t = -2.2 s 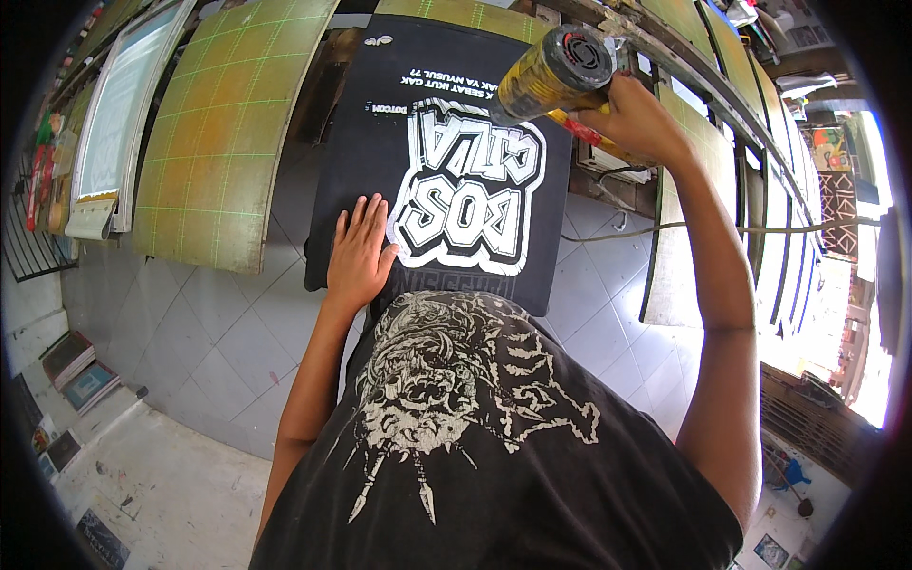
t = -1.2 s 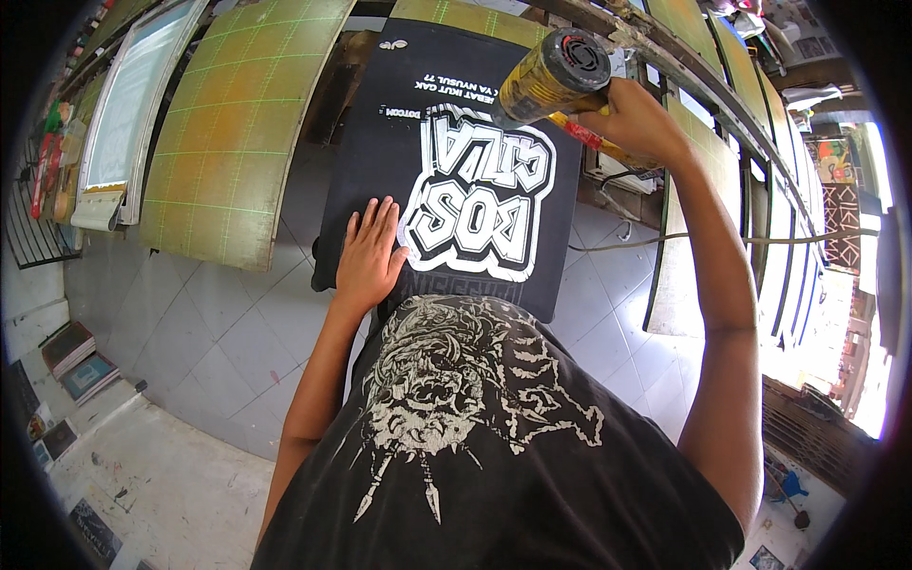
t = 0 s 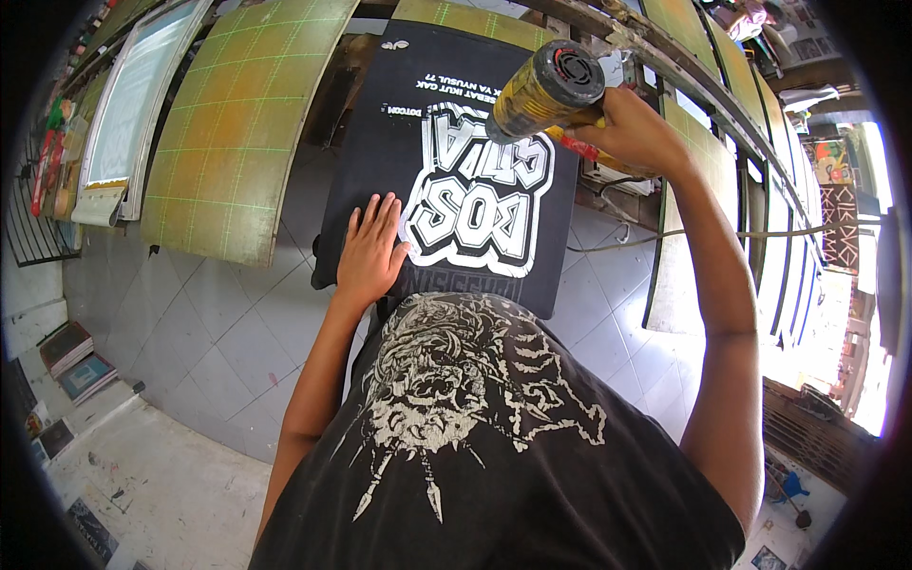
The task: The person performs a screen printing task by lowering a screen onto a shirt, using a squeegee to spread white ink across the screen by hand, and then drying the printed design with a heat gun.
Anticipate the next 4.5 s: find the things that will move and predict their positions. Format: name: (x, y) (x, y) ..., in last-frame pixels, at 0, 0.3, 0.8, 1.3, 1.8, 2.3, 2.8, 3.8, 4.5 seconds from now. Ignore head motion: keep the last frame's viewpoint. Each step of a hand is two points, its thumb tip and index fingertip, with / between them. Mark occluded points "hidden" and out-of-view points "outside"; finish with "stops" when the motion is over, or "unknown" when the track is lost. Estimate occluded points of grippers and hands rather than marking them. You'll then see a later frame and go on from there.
yellow and black heat gun: (550, 91) (549, 98) (547, 113) (541, 134) (541, 153) (538, 181) (531, 212) (521, 241) (503, 234)
right hand: (578, 136)/(578, 110) (575, 140)/(575, 116) (572, 154)/(569, 125) (571, 182)/(565, 150) (565, 201)/(562, 170) (558, 229)/(554, 199) (553, 260)/(557, 234) (545, 289)/(549, 262) (524, 282)/(529, 252)

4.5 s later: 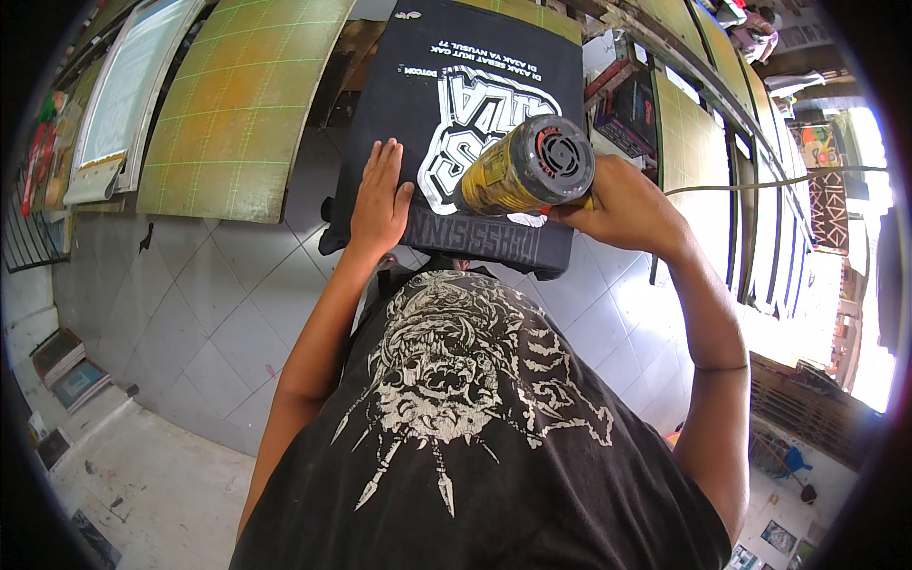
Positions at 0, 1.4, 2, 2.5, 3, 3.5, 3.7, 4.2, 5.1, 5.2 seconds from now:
yellow and black heat gun: (532, 168) (538, 112) (546, 69) (542, 49) (542, 34) (536, 26) (533, 26) (528, 25) (521, 47) (521, 47)
right hand: (556, 212)/(556, 186) (563, 153)/(558, 131) (570, 107)/(562, 88) (564, 82)/(560, 65) (564, 63)/(559, 48) (559, 57)/(559, 42) (555, 54)/(555, 40) (553, 55)/(548, 40) (552, 78)/(536, 55) (552, 78)/(537, 57)

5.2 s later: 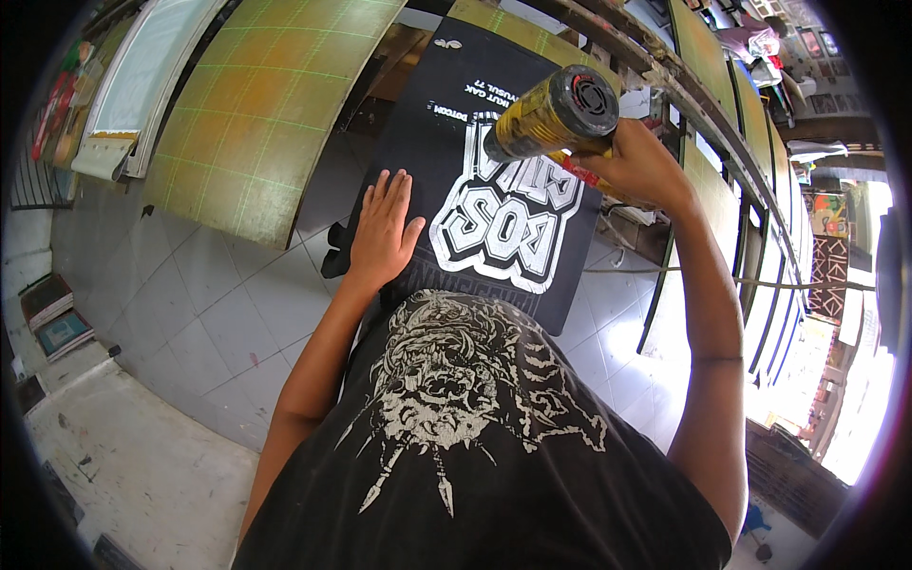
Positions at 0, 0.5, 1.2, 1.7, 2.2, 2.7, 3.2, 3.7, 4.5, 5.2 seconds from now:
yellow and black heat gun: (559, 118) (554, 118) (553, 99) (554, 130) (554, 138) (548, 112) (537, 120) (546, 80) (551, 72) (536, 113)
right hand: (582, 160)/(572, 130) (578, 159)/(574, 134) (574, 142)/(570, 116) (576, 174)/(571, 147) (575, 181)/(572, 153) (567, 155)/(562, 129) (559, 165)/(550, 139) (563, 120)/(564, 97) (569, 109)/(572, 90) (558, 156)/(550, 129)

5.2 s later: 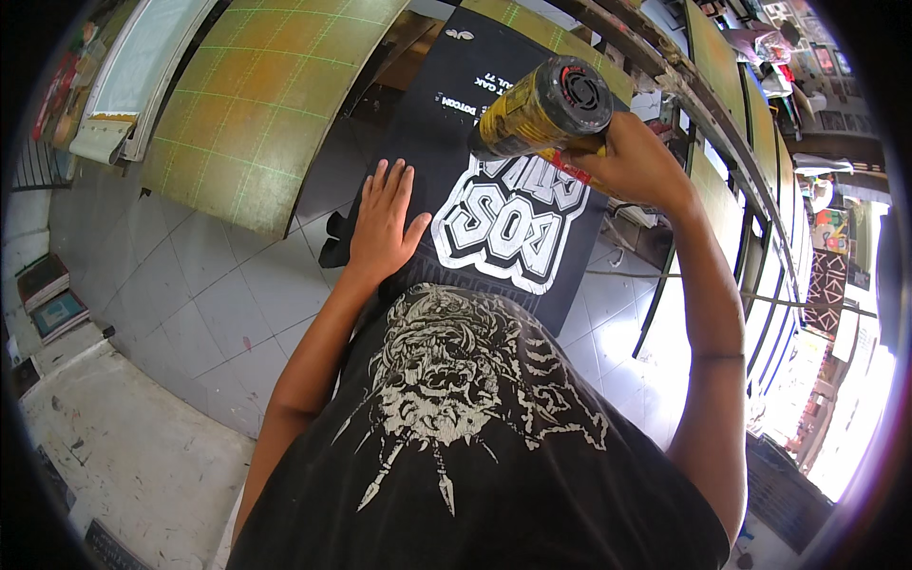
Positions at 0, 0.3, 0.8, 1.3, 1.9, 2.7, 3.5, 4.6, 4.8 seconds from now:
yellow and black heat gun: (549, 111) (551, 127) (543, 158) (525, 184) (515, 210) (512, 229) (548, 155) (551, 175) (552, 173)
left hand: (424, 213)/(408, 166) (415, 206)/(405, 165) (404, 200)/(399, 166) (398, 208)/(390, 172) (395, 206)/(394, 177) (392, 209)/(387, 175) (402, 210)/(399, 178) unknown
right hand: (568, 157)/(561, 128) (568, 177)/(562, 149) (556, 208)/(551, 177) (540, 237)/(539, 203) (534, 264)/(532, 230) (533, 279)/(532, 249) (561, 206)/(560, 174) (567, 228)/(565, 194) (567, 228)/(564, 196)

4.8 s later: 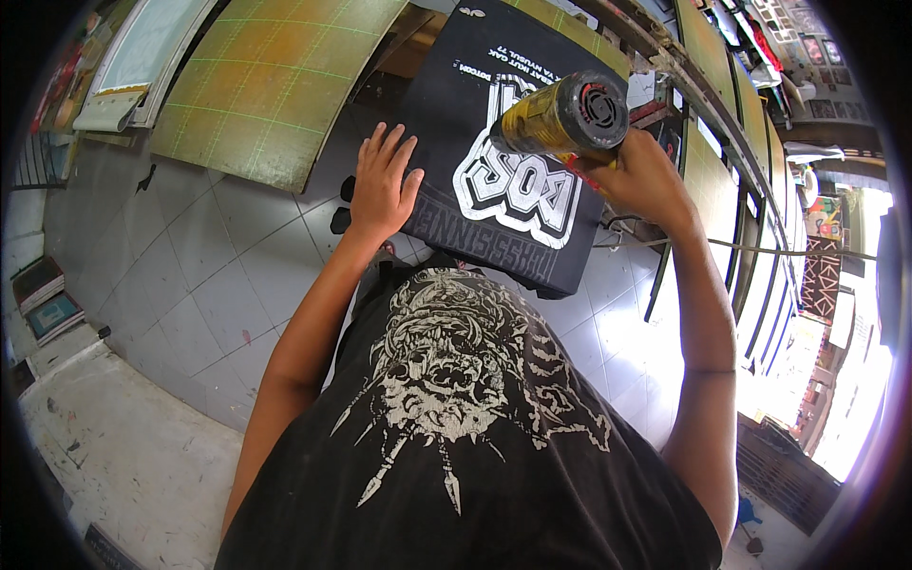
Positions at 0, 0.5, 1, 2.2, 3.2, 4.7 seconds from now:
yellow and black heat gun: (567, 121) (557, 146) (567, 160) (579, 148) (586, 136) (562, 202)
right hand: (584, 170)/(578, 143) (576, 192)/(577, 172) (583, 207)/(583, 187) (594, 194)/(592, 172) (599, 181)/(599, 155) (579, 247)/(582, 224)

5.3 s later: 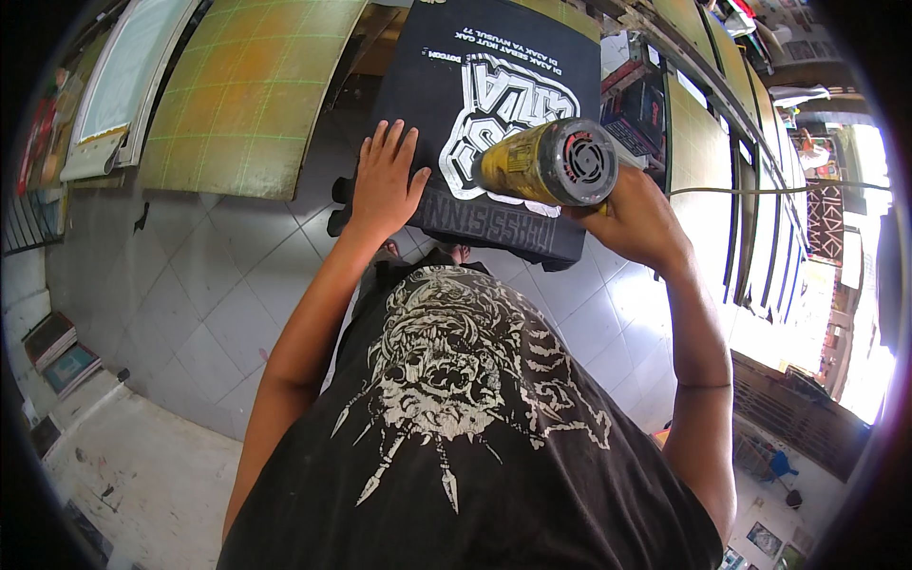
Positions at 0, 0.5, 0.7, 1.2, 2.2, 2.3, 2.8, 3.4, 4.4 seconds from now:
yellow and black heat gun: (553, 164) (543, 159) (559, 149) (565, 163) (582, 180) (586, 183) (591, 183) (611, 197) (626, 208)
left hand: (423, 168)/(411, 130) (414, 166)/(406, 134) (412, 164)/(404, 131) (413, 169)/(403, 133) (425, 180)/(423, 147) (427, 179)/(424, 145) (423, 174)/(419, 139) (426, 181)/(417, 141) (421, 179)/(411, 140)
right hand: (573, 212)/(575, 185) (566, 206)/(568, 183) (577, 195)/(581, 175) (586, 207)/(586, 182) (598, 227)/(600, 204) (603, 229)/(605, 205) (607, 229)/(609, 207) (621, 242)/(625, 219) (627, 256)/(633, 234)

